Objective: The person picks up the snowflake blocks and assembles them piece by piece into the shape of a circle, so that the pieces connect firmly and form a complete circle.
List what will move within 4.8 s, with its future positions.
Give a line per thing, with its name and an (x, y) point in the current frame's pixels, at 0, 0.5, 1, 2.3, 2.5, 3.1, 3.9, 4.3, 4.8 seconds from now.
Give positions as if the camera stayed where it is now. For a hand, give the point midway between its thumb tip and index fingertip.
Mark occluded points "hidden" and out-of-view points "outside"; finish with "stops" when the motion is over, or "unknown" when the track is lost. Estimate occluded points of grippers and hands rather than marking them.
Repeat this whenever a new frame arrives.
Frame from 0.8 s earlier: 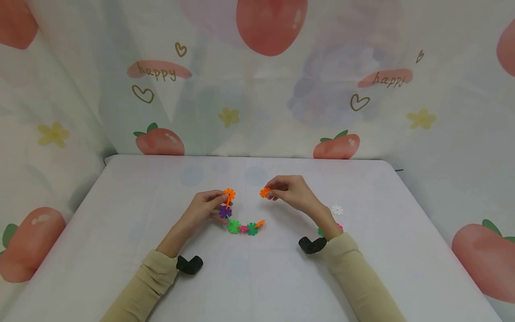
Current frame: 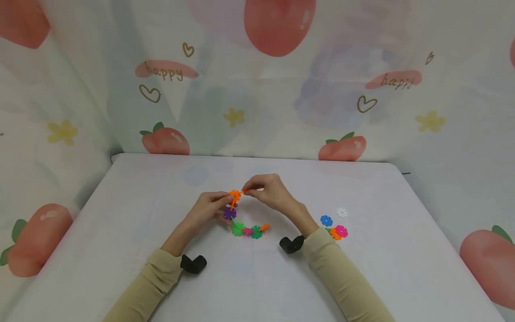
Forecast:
blue snowflake block: (326, 221) (326, 221) (326, 221) (326, 220) (325, 220) (304, 212) (262, 194) (248, 191) (248, 194)
right hand: (253, 192) (252, 195) (254, 195) (335, 217) (334, 221) (313, 211) (271, 192) (258, 190) (256, 191)

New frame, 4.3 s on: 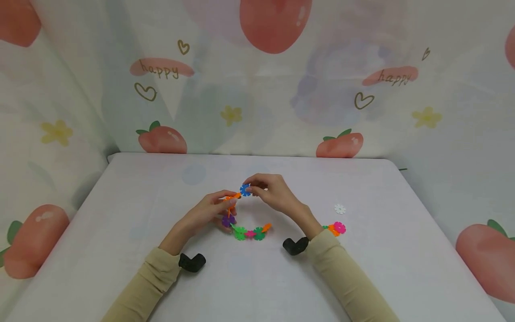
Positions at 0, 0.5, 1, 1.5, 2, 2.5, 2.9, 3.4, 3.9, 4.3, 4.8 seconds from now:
multicolored snowflake block assembly: (233, 226) (234, 226) (243, 231) (233, 223) (234, 224) (235, 225) (234, 227) stops
blue snowflake block: (245, 190) (245, 193) (242, 195) (231, 187) (231, 189) (231, 190) stops
green snowflake block: (325, 228) (325, 228) (325, 228) (325, 228) (325, 228) (326, 231) (316, 219) (286, 202) (261, 193) (242, 190) (242, 190)
right hand: (256, 188) (254, 189) (246, 190) (271, 195) (311, 211) (333, 229) (325, 222) (295, 203) (271, 194) (254, 190) (251, 191)

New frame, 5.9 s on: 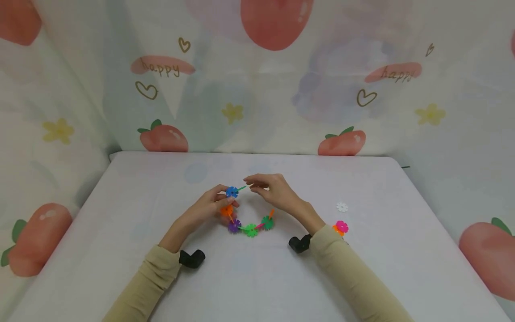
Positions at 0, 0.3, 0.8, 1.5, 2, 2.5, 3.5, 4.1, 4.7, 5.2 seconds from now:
multicolored snowflake block assembly: (236, 227) (235, 228) (237, 229) (239, 232) (240, 233) (239, 234) (238, 234) (238, 233) (237, 236) (243, 237)
blue snowflake block: (232, 192) (231, 193) (228, 195) (229, 204) (229, 205) (229, 207) (228, 206) (228, 206) (229, 208) (226, 210)
green snowflake block: (241, 189) (241, 189) (237, 191) (234, 194) (234, 195) (235, 195) (234, 195) (234, 195) (233, 197) (230, 200)
pink snowflake block: (342, 226) (342, 226) (342, 226) (341, 223) (308, 210) (273, 196) (242, 192) (240, 190) (239, 192) (233, 193)
right hand: (257, 187) (280, 194) (322, 209) (348, 223) (317, 210) (282, 194) (250, 189) (248, 187) (248, 187) (288, 197)

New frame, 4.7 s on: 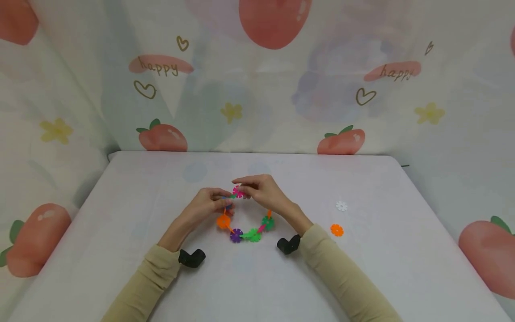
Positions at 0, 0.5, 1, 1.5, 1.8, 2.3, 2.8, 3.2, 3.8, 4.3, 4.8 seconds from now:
multicolored snowflake block assembly: (237, 235) (242, 236) (247, 237) (248, 237) (247, 238) (247, 239) (247, 238) (248, 239) (247, 241) (249, 242) (251, 243)
blue snowflake block: (228, 207) (225, 210) (224, 212) (224, 214) (224, 213) (224, 215) (224, 214) (224, 215) (223, 217) (224, 219) (224, 222)
green snowflake block: (233, 197) (229, 200) (228, 203) (227, 205) (228, 205) (228, 206) (228, 206) (229, 206) (228, 209) (229, 210) (229, 214)
pink snowflake block: (238, 191) (232, 193) (232, 196) (231, 198) (232, 197) (233, 198) (233, 198) (234, 198) (233, 201) (234, 202) (234, 206)
orange snowflake block: (337, 230) (337, 230) (337, 230) (334, 228) (324, 228) (279, 199) (248, 194) (242, 195) (241, 197) (242, 199) (241, 201)
right hand: (247, 186) (287, 196) (336, 221) (338, 230) (332, 224) (291, 199) (261, 194) (253, 195) (267, 195) (268, 209) (267, 208)

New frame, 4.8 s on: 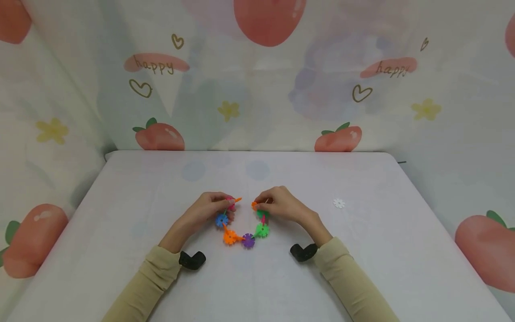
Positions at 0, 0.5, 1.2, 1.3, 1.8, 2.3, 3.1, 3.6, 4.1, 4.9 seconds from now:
white snowflake block: (339, 203) (339, 203) (338, 202) (337, 203) (322, 204) (289, 196) (247, 196) (244, 199) stops
right hand: (265, 206) (296, 202) (348, 202) (347, 204) (332, 201) (298, 195) (258, 194) (254, 196) (271, 208) (265, 206)

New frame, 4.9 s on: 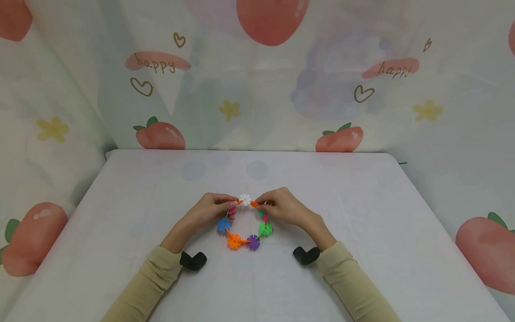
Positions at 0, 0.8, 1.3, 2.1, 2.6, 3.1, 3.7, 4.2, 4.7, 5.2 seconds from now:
multicolored snowflake block assembly: (253, 242) (255, 243) (257, 244) (252, 232) (249, 206) (247, 205) (246, 205) (246, 204) (246, 204) (247, 200)
blue snowflake block: (224, 225) (225, 226) (226, 230) (231, 211) (229, 207) (227, 205) (226, 204) (226, 204) (226, 204) (227, 198)
green snowflake block: (228, 216) (228, 218) (229, 221) (232, 208) (233, 201) (232, 199) (231, 198) (231, 198) (231, 198) (232, 193)
pink snowflake block: (233, 210) (232, 212) (234, 215) (234, 194) (237, 194) (237, 194) (237, 193) (237, 193) (237, 193) (238, 189)
orange snowflake block: (240, 202) (240, 204) (241, 207) (242, 192) (246, 192) (245, 191) (245, 191) (245, 191) (245, 192) (246, 187)
white snowflake block: (245, 199) (246, 201) (247, 204) (249, 192) (253, 192) (252, 192) (252, 191) (252, 191) (252, 192) (254, 188)
left hand: (247, 203) (248, 204) (249, 206) (253, 195) (269, 226) (267, 222) (265, 221) (265, 220) stops
right hand: (266, 206) (265, 207) (265, 208) (267, 192) (271, 196) stops

